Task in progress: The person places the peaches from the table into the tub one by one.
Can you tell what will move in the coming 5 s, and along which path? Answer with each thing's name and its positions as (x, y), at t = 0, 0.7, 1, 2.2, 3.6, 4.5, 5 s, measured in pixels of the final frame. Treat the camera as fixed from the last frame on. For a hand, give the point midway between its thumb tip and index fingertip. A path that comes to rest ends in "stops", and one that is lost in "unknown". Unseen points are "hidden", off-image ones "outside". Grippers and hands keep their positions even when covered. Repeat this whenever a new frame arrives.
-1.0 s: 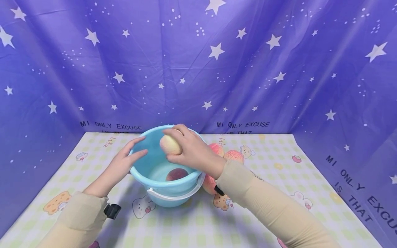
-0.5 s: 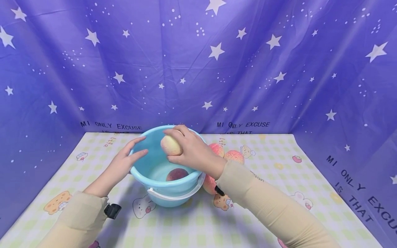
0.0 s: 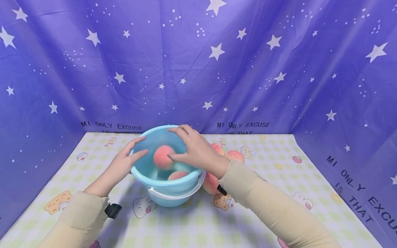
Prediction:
pink and pale yellow peach: (164, 157) (158, 175) stops
right hand: (173, 143) (180, 141) (184, 142) (204, 145) (217, 152) (218, 159) (217, 163)

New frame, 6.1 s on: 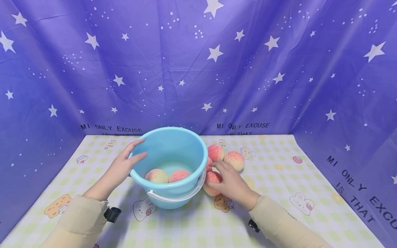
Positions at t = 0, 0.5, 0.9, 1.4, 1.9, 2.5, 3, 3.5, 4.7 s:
right hand: (212, 174) (211, 177) (211, 179) (210, 181) (209, 181) (210, 182) (211, 183) (212, 181) (214, 175)

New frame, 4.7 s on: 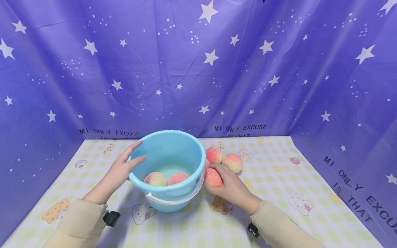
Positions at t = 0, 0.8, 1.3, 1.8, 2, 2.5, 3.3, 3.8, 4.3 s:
rosy pink and yellow peach: (213, 178) (215, 173) (218, 171) (218, 168) (218, 167) (219, 163) (220, 157) (219, 153) (218, 151)
right hand: (212, 177) (213, 171) (216, 169) (216, 167) (216, 165) (217, 162) (219, 154) (217, 152) (216, 149)

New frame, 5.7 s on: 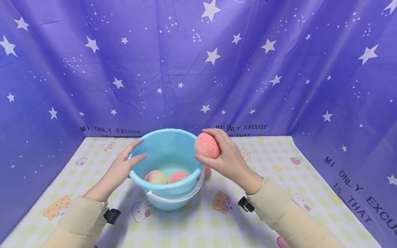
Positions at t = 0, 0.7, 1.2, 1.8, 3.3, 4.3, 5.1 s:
rosy pink and yellow peach: (207, 146) (200, 145) (195, 144) (190, 144) (174, 148) (170, 145) (174, 167)
right hand: (204, 144) (197, 143) (193, 143) (187, 143) (172, 148) (167, 145) (168, 144)

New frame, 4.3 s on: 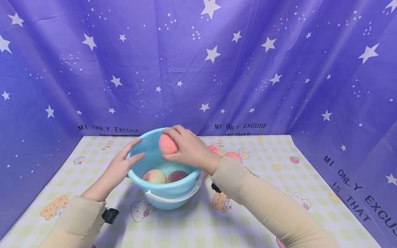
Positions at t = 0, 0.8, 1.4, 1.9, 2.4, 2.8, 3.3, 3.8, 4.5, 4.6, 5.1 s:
rosy pink and yellow peach: (169, 144) (173, 166) stops
right hand: (166, 144) (168, 143) (176, 138) (184, 133) (193, 130) (201, 130) (207, 132) (210, 135) (215, 139) (216, 139) (219, 142)

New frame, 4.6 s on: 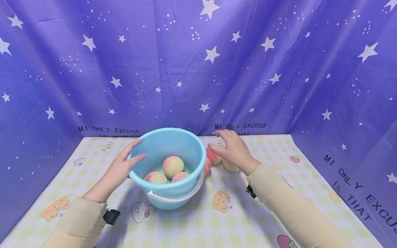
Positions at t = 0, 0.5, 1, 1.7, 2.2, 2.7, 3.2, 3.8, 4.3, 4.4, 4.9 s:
right hand: (216, 139) (219, 142) (223, 144) (227, 147) (229, 150) (230, 152) (231, 154) stops

